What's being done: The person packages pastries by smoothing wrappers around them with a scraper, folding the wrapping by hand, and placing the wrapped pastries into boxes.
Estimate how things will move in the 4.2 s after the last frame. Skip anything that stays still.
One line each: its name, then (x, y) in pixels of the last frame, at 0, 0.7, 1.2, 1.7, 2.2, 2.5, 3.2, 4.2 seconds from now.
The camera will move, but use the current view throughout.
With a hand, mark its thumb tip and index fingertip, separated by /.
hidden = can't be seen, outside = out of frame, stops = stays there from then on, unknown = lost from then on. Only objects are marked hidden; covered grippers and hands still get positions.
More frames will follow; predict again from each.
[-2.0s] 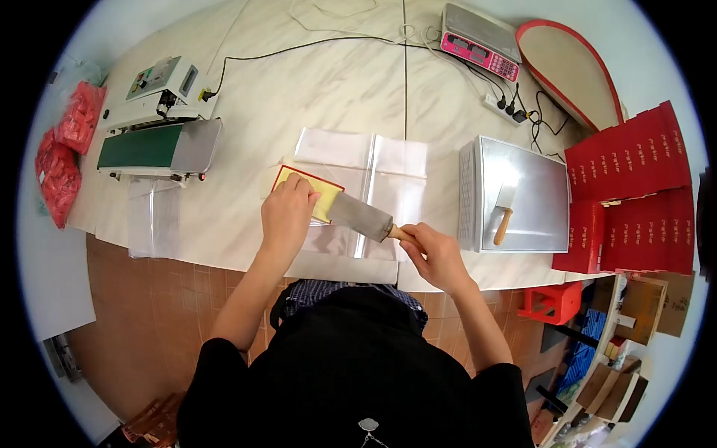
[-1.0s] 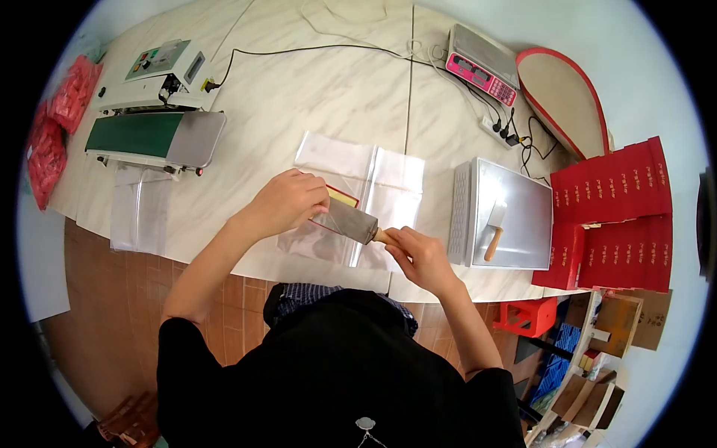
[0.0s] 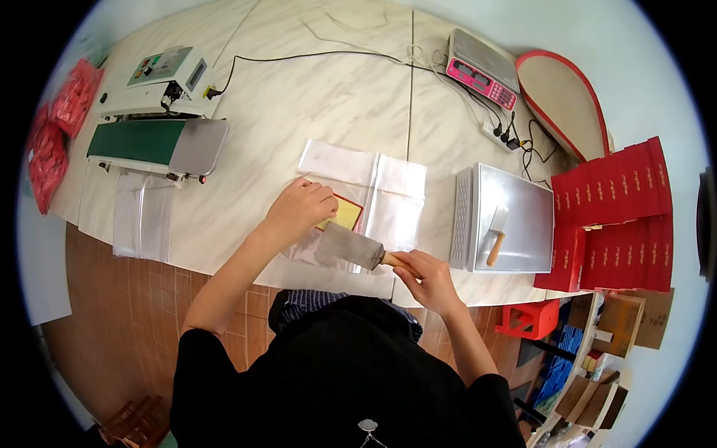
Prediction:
red and yellow box wrapped in clear film: (338, 212) (333, 217) (332, 224) (328, 213) (337, 208) (385, 228) (353, 244) (333, 240)
metal scraper with wooden handle: (364, 251) (371, 225) (373, 226) (509, 233) (508, 249) stops
left hand: (332, 215)/(327, 211) (345, 192)/(349, 178) (328, 216)/(330, 215) (287, 222)/(274, 169) (328, 224)/(312, 183) (373, 257)/(351, 217) (306, 234)/(326, 214) (285, 228)/(288, 218)
right hand: (396, 268)/(396, 255) (402, 244)/(401, 231) (402, 244)/(400, 233) (521, 253)/(518, 248) (506, 263)/(513, 265) (372, 267)/(405, 239) (360, 274)/(384, 238) (498, 243)/(505, 243)

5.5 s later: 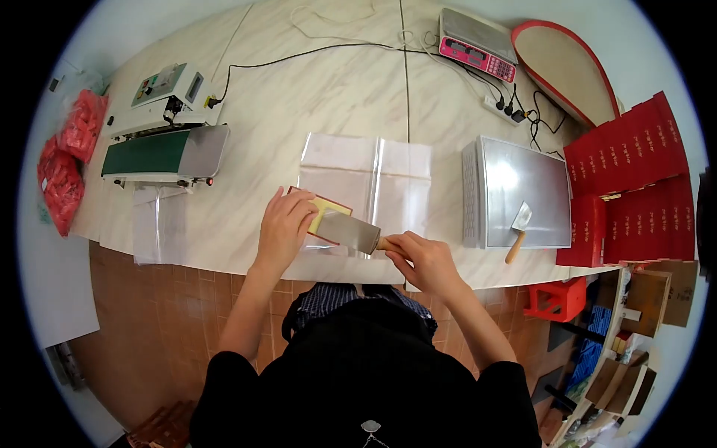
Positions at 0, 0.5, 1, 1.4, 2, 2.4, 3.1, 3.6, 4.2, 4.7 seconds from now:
red and yellow box wrapped in clear film: (319, 216) (314, 215) (316, 216) (309, 219) (311, 215) (318, 214) (319, 220) (320, 211) (302, 214) (306, 218)
metal scraper with wooden handle: (361, 236) (348, 221) (378, 238) (324, 214) (303, 224) (307, 228) (383, 246) (317, 237) (330, 231) (367, 246)
left hand: (309, 214)/(309, 208) (309, 222)/(314, 217) (303, 224)/(308, 218) (288, 227)/(296, 214) (306, 233)/(308, 224) (313, 217)/(305, 217) (313, 212)/(310, 210) (313, 209)/(312, 206) (265, 201)/(292, 178) (257, 206)/(285, 178)
right hand: (389, 253)/(391, 245) (378, 238)/(384, 231) (421, 252)/(425, 241) (372, 236)/(375, 223) (354, 239)/(356, 227) (356, 237)/(355, 231) (427, 256)/(426, 251) (365, 242)/(362, 235) (376, 247)/(377, 238) (410, 258)/(412, 250)

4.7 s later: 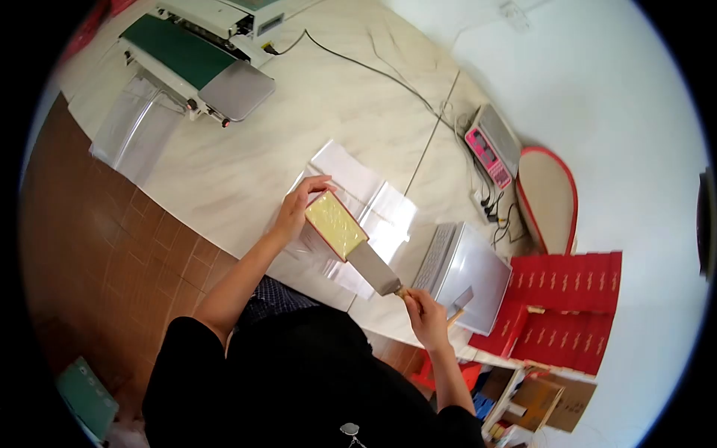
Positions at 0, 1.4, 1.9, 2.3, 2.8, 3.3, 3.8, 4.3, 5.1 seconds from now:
red and yellow box wrapped in clear film: (335, 225) (332, 225) (333, 226) (334, 225) (337, 227) (348, 220) (336, 207) (351, 230) (380, 257)
metal scraper with wooden handle: (381, 276) (343, 228) (436, 239) (467, 276) stops
left hand: (300, 189)/(326, 176) (292, 182)/(329, 189) (300, 189)/(317, 183) (338, 215)/(325, 177) (332, 220)/(315, 181) (270, 224)/(288, 238) (300, 203)/(311, 195) (330, 202)/(334, 176) (387, 236)/(395, 235)
right hand: (404, 298)/(406, 292) (363, 252)/(372, 250) (445, 259)/(439, 259) (467, 283)/(460, 288) (377, 231)/(399, 214) (327, 231)/(357, 195) (339, 266)/(372, 239) (351, 258)/(377, 232) (465, 310)/(465, 314)

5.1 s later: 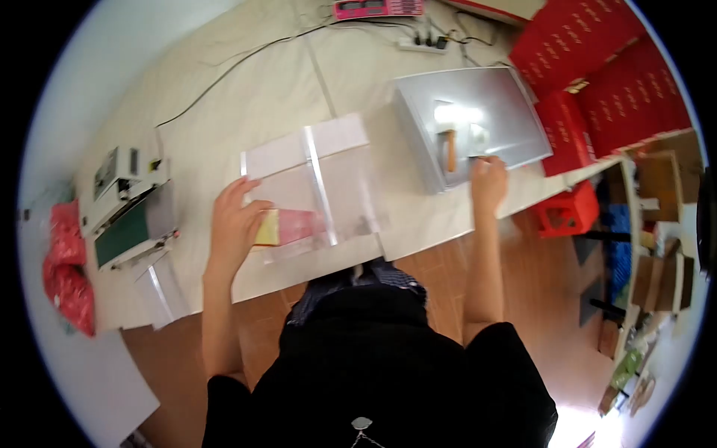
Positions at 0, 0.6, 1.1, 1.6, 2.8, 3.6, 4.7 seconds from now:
red and yellow box wrapped in clear film: (272, 227) (276, 221) (261, 226) (244, 227) (238, 229) (241, 226) (244, 237)
metal scraper with wooden handle: (478, 146) (469, 145) (317, 229) (297, 232) (281, 236) (290, 239) (281, 224)
left hand: (259, 208)/(263, 199) (278, 220)/(266, 228) (256, 221)/(250, 226) (251, 237)/(244, 234) (249, 231)/(240, 230) (249, 225)/(243, 224) (249, 226)/(247, 228)
right hand: (479, 160)/(485, 162) (475, 170)/(476, 171) (349, 233)/(350, 225) (320, 240)/(322, 232) (305, 251)/(304, 239) (316, 247)/(316, 234) (305, 227)/(311, 221)

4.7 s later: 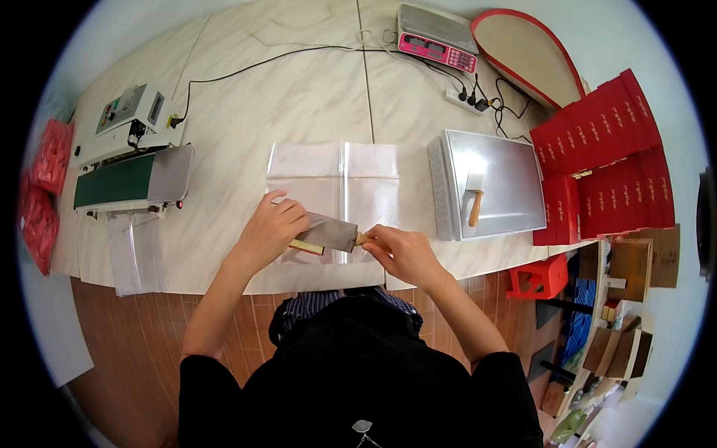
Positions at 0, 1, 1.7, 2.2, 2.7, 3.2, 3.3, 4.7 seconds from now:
red and yellow box wrapped in clear film: (303, 239) (313, 213) (351, 226) (284, 235) (288, 230) stops
metal scraper with wooden handle: (341, 235) (494, 209) stops
metal scraper with wooden handle: (476, 187) (476, 187) (476, 187) (476, 187) (475, 181) (476, 183) (468, 182) (324, 229)
left hand: (299, 227)/(298, 228) (302, 232)/(288, 193) (301, 208)/(321, 196) (239, 247)/(251, 220) (246, 231)/(242, 220) (317, 238)/(306, 239) (313, 235)/(304, 237) (280, 234)/(280, 227)
right hand: (365, 245)/(371, 240) (479, 227)/(490, 220) (342, 254)/(373, 235) (300, 256)/(310, 210) (461, 201)/(474, 194) (474, 201)/(479, 205) (473, 200)/(476, 206) (349, 239)/(350, 230)

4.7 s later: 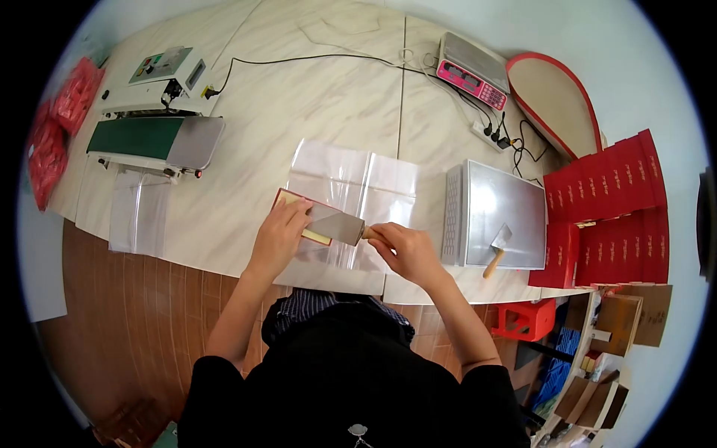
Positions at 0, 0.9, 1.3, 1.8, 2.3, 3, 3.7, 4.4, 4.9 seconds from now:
metal scraper with wooden handle: (345, 227) (357, 214) (324, 222) (313, 229) (312, 234) (321, 248) (330, 234) (301, 223) (304, 220)
left hand: (303, 223)/(305, 216) (294, 228)/(299, 221) (263, 230)/(275, 199) (305, 241)/(309, 231) (311, 221)/(309, 219) (311, 221)/(308, 216) (254, 205)/(283, 185) (250, 198)/(292, 185) (250, 199)/(290, 184)
right hand: (371, 240)/(374, 232) (385, 233)/(387, 223) (357, 241)/(358, 229) (351, 242)/(349, 231) (351, 245)/(348, 232) (362, 257)/(358, 247) (371, 247)/(368, 235) (344, 238)/(343, 228) (340, 239)/(347, 233)

